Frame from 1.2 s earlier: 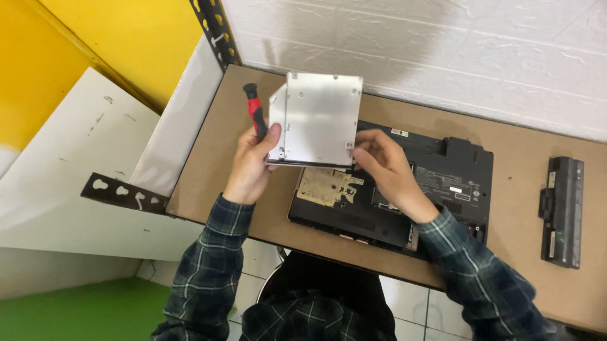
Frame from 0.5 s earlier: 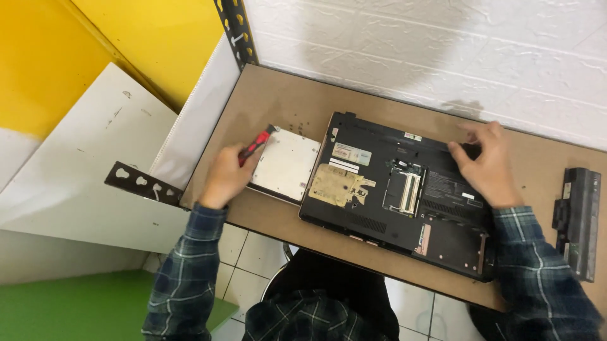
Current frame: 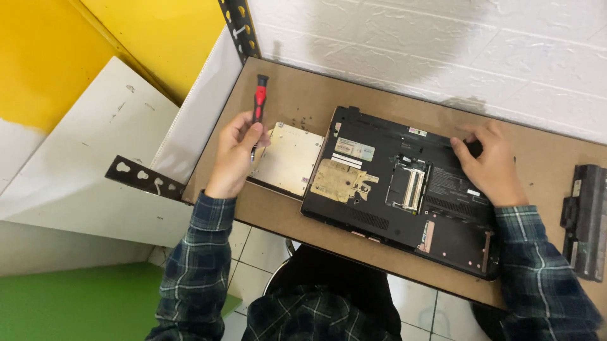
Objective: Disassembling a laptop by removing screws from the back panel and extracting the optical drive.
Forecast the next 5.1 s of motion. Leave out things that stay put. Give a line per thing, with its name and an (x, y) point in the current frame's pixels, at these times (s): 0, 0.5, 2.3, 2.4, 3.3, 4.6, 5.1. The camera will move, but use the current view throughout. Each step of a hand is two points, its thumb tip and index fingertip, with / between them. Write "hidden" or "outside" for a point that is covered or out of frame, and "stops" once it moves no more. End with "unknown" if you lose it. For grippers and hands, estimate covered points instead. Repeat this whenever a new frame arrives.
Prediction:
red and black screwdriver: (258, 112) (316, 171) (436, 131) (424, 119) (491, 99) (546, 118) (564, 115)
dark gray cloth: hidden hidden (73, 258) (263, 141) (297, 87) hidden hidden
left hand: (260, 125)/(265, 121) (331, 183)/(326, 166) (18, 188)/(41, 183) (211, 113)/(215, 106) (284, 102)/(300, 76) (403, 179)/(397, 146) (422, 154)/(434, 142)
right hand: (455, 141)/(457, 127) (318, 207)/(310, 153) (419, 150)/(408, 148) (404, 150)/(390, 143) (455, 115)/(442, 116) (524, 117)/(503, 124) (549, 120)/(518, 118)

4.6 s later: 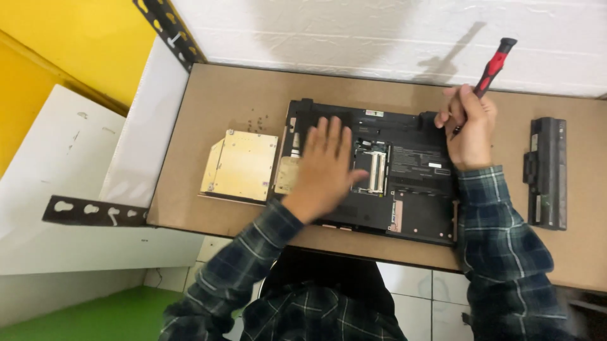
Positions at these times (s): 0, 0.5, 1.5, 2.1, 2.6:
red and black screwdriver: (485, 81) (503, 76) (481, 87) (512, 90) (511, 84)
dark gray cloth: hidden hidden (444, 117) (463, 96) (427, 113)
left hand: (359, 166)/(349, 133) (376, 136)/(385, 123) (453, 89)/(466, 84) (445, 90)/(466, 75) (396, 132)/(415, 129)
right hand: (464, 84)/(447, 94) (489, 83)/(461, 86) (437, 100)/(454, 100) (461, 84)/(468, 88) (474, 89)/(475, 86)

